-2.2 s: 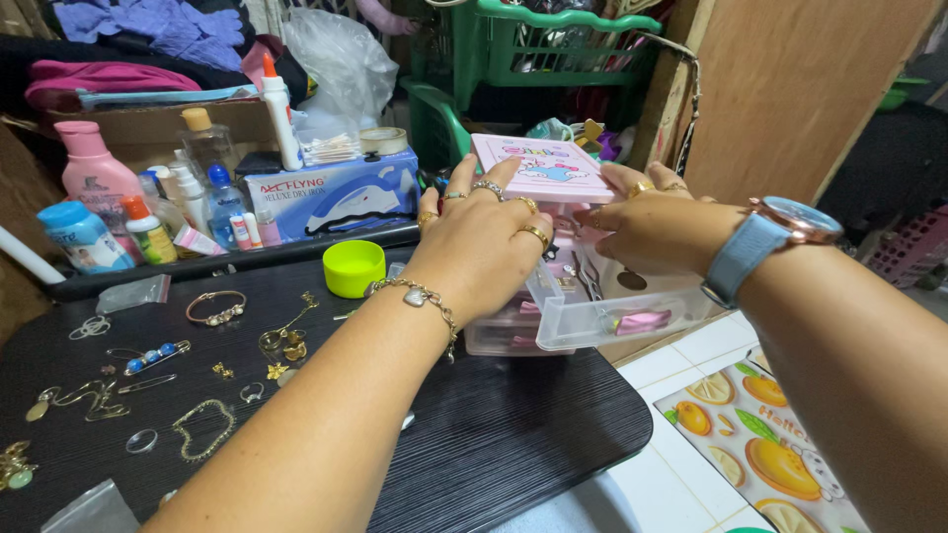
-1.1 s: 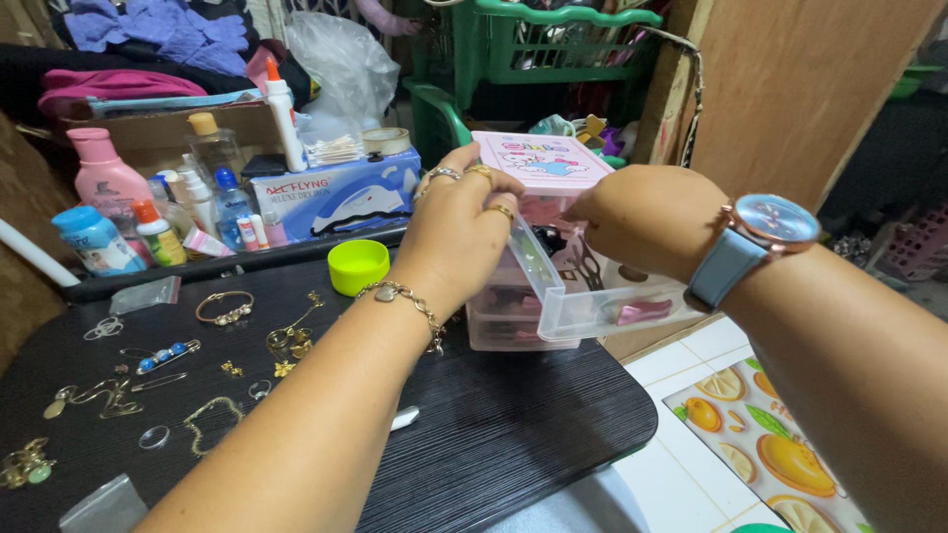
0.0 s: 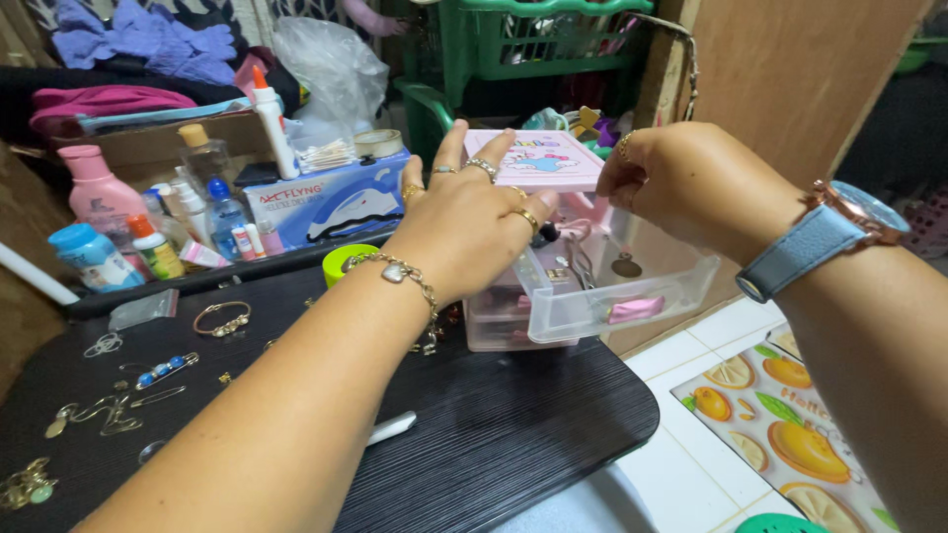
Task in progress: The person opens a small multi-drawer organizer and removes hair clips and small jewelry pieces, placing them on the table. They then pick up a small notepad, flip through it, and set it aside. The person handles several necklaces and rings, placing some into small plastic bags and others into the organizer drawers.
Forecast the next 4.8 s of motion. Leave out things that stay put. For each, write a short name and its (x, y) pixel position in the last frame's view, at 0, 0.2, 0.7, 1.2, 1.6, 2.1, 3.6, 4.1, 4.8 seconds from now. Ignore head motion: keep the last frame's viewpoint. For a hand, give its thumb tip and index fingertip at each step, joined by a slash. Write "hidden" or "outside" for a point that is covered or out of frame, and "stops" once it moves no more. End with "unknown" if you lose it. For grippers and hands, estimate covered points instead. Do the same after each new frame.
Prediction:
left hand: (547, 206)/(534, 225) (535, 202)/(526, 214) (528, 204)/(519, 208) (535, 215)/(525, 203) (545, 174)/(531, 198) (484, 170)/(502, 172) (360, 284)/(361, 288) (173, 351)/(175, 358) (258, 359)/(264, 361)
right hand: (613, 193)/(605, 186) (620, 209)/(603, 211) (611, 204)/(582, 213) (589, 213)/(585, 206) (555, 186)/(563, 171) (558, 265)/(554, 255) (386, 225)/(386, 211) (348, 342)/(355, 335) (392, 327)/(398, 319)

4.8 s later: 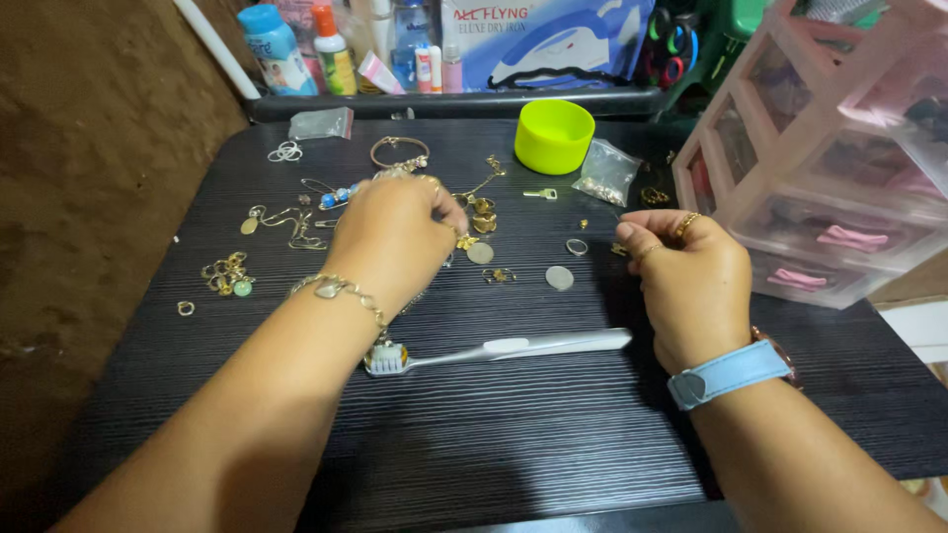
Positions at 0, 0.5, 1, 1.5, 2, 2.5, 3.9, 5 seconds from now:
pink multi-drawer organizer: (815, 155) (815, 155) (815, 155) (815, 155) (815, 155) (815, 155) (815, 155) outside
left hand: (451, 224)/(456, 227) (552, 219)/(556, 213) (560, 240)/(560, 211) (592, 236)/(594, 224) (544, 220)/(543, 201) (526, 225)/(521, 199) (875, 65)/outside outside
right hand: (620, 230)/(626, 222) (615, 239)/(618, 236) (618, 237)/(619, 234) (630, 235)/(635, 234) (598, 214)/(606, 208) (606, 218)/(600, 195) outside outside

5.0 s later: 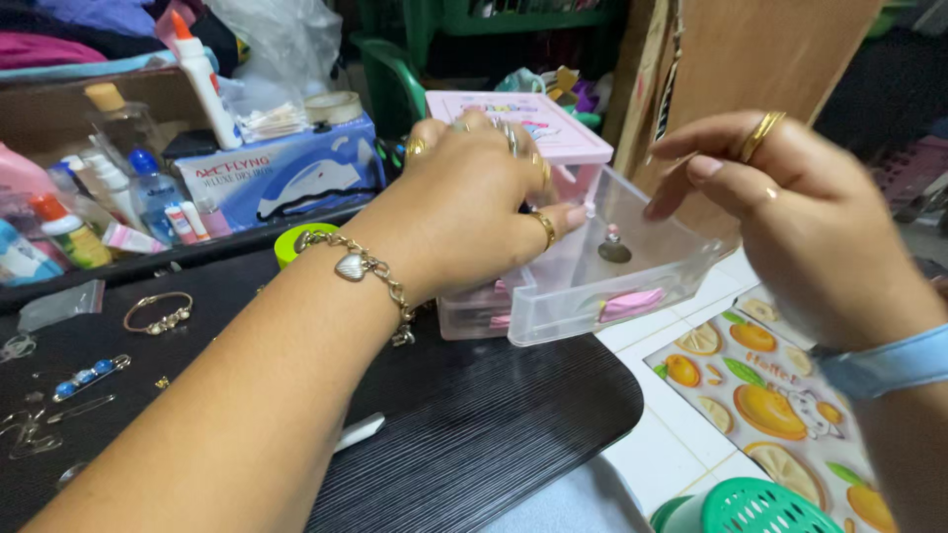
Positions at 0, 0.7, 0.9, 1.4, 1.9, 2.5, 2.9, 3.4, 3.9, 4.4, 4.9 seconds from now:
pink multi-drawer organizer: (526, 200) (519, 204) (511, 194) (521, 200) (519, 201) (518, 202) (514, 195) (517, 194) (510, 218) (503, 216) (513, 210)
clear drawer with pink bow (clips and trinkets): (615, 259) (585, 303) (579, 309) (585, 313) (581, 302) (578, 306) (558, 313) (558, 313) (561, 260) (521, 214) (492, 170)
left hand: (574, 225)/(542, 212) (517, 261)/(501, 182) (511, 265)/(498, 194) (518, 272)/(503, 198) (502, 254)/(505, 199) (487, 234)/(490, 196) (490, 230)/(487, 195) (488, 231)/(490, 193) (474, 213)/(477, 193) (524, 253)/(454, 122) (495, 212)/(469, 152)
right hand: (694, 167)/(666, 156) (628, 287)/(594, 215) (618, 277)/(594, 244) (633, 283)/(610, 256) (624, 271)/(603, 249) (586, 265)/(583, 232) (541, 319)/(521, 315) (569, 267)/(523, 246) (660, 177)/(643, 170) (616, 127)/(612, 120) (575, 285)/(576, 267)

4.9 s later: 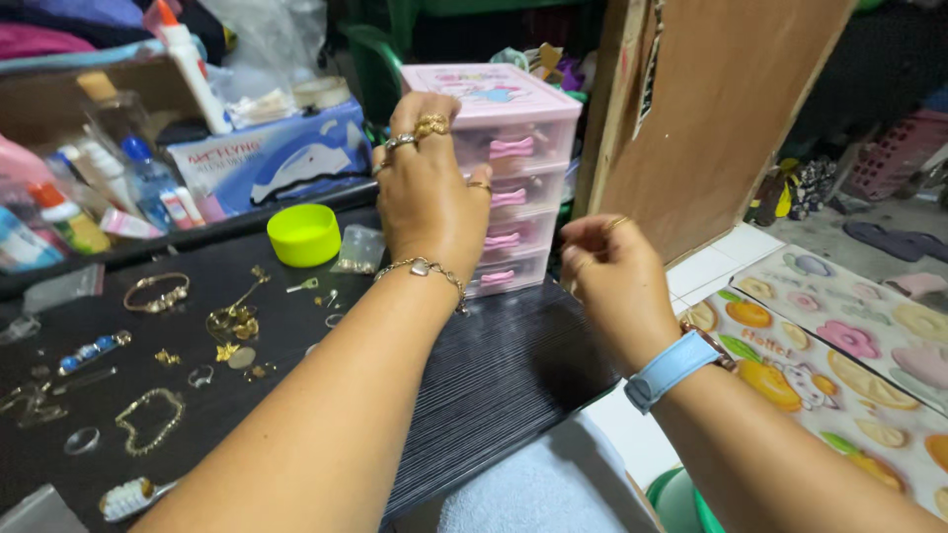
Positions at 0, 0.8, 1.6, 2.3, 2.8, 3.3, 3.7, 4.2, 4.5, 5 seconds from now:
pink multi-drawer organizer: (501, 178) (465, 174) stops
clear drawer with pink bow (watches): (504, 194) (504, 194) (504, 194) (484, 187) (510, 222) (504, 232) (511, 251) (505, 230) (506, 226) (474, 192)
pale blue watch with teal strap: hidden hidden hidden hidden (490, 227) (490, 227) (466, 244) (513, 187) (477, 213) hidden
left hand: (481, 178)/(451, 115) (237, 327)/(235, 316) (383, 252)/(359, 216) (456, 251)/(404, 188) (434, 265)/(443, 255) (432, 267)/(443, 261) (429, 236)/(431, 223) (500, 259)/(389, 172) (503, 264)/(388, 153) (451, 199)/(395, 162)
right hand: (566, 250)/(566, 232) (321, 281)/(302, 253) (510, 221)/(530, 197) (499, 200)/(526, 159) (584, 197)/(587, 197) (572, 212)/(574, 201) (488, 263)/(471, 227) (520, 179)/(527, 170) (554, 177)/(560, 172) (539, 221)/(549, 198)

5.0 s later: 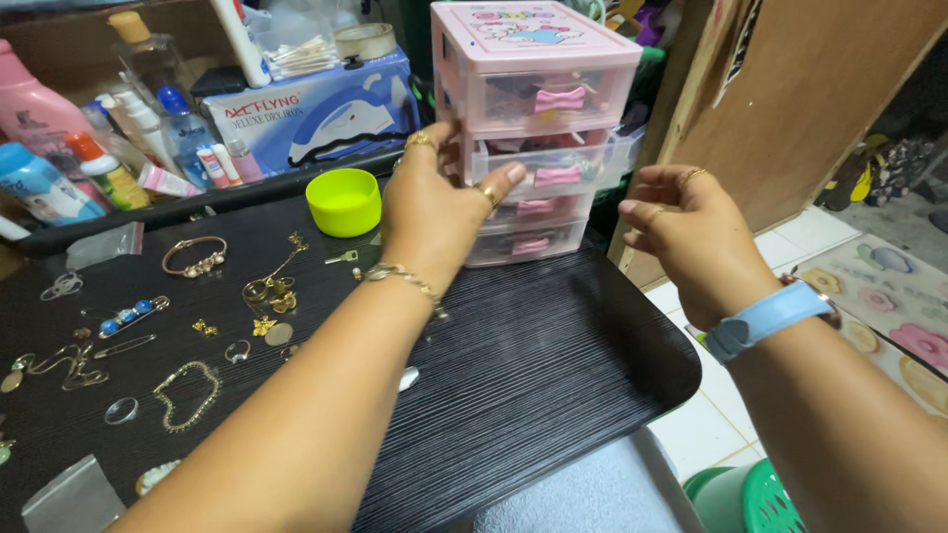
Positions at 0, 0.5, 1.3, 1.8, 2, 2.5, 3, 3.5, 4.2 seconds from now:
clear drawer with pink bow (packets and papers): (530, 206) (536, 208) (587, 249) (569, 254) (562, 255) (580, 254) (580, 265) stops
pink and clear plastic packet: hidden hidden (583, 231) (563, 231) (571, 227) (702, 193) (705, 205) (753, 173) (477, 230)
lined order slip: hidden hidden hidden hidden (534, 214) (534, 214) (575, 243) (510, 190) (295, 178)
left hand: (521, 173)/(456, 123) (522, 160)/(456, 135) (519, 215)/(468, 184) (525, 239)/(493, 215) (526, 249)/(509, 236) (530, 248)/(494, 230) (540, 254)/(516, 207) (477, 212)/(473, 202) (267, 228)/(267, 208)
right hand: (625, 206)/(637, 178) (567, 197)/(559, 221) (674, 236)/(683, 236) (584, 229)/(621, 210) (564, 249)/(587, 206) (717, 171)/(720, 193) (712, 204)/(712, 184) (764, 204)/(793, 121) (508, 226)/(521, 142)

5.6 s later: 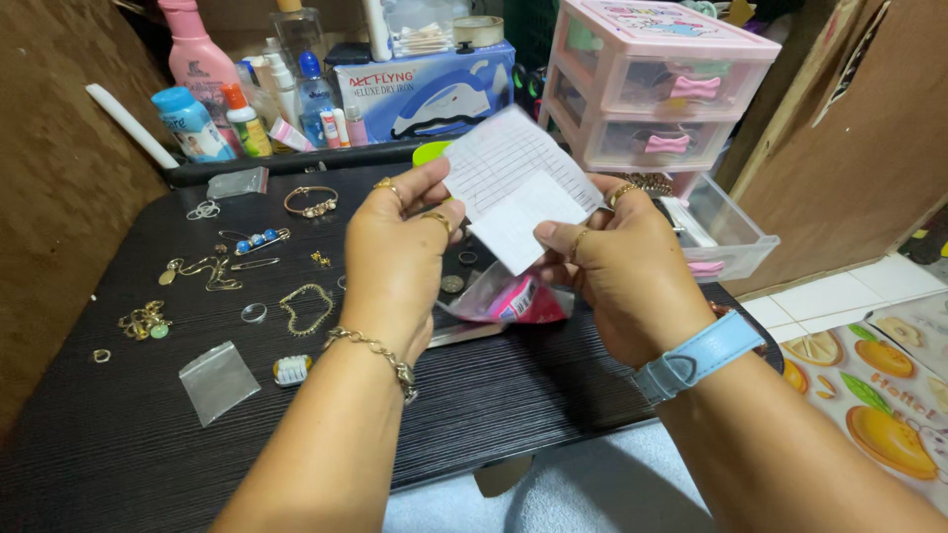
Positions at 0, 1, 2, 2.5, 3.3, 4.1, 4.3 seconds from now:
lined order slip: (511, 170) (430, 135) (443, 100) (471, 103) (523, 207) (529, 188) (531, 189)
small folded white paper: (526, 219) (584, 170) (547, 178) (570, 139) (597, 172) (645, 150) (640, 170)
left hand: (460, 200)/(449, 163) (395, 177)/(373, 137) (429, 173)/(358, 137) (482, 175)/(458, 135) (509, 175)/(488, 135) (489, 161)/(464, 126) (484, 157)/(457, 122)
right hand: (544, 223)/(553, 185) (604, 168)/(608, 154) (589, 170)/(582, 152) (601, 121)/(606, 92) (615, 141)/(600, 103) (657, 124)/(679, 78) (658, 156)/(690, 91)

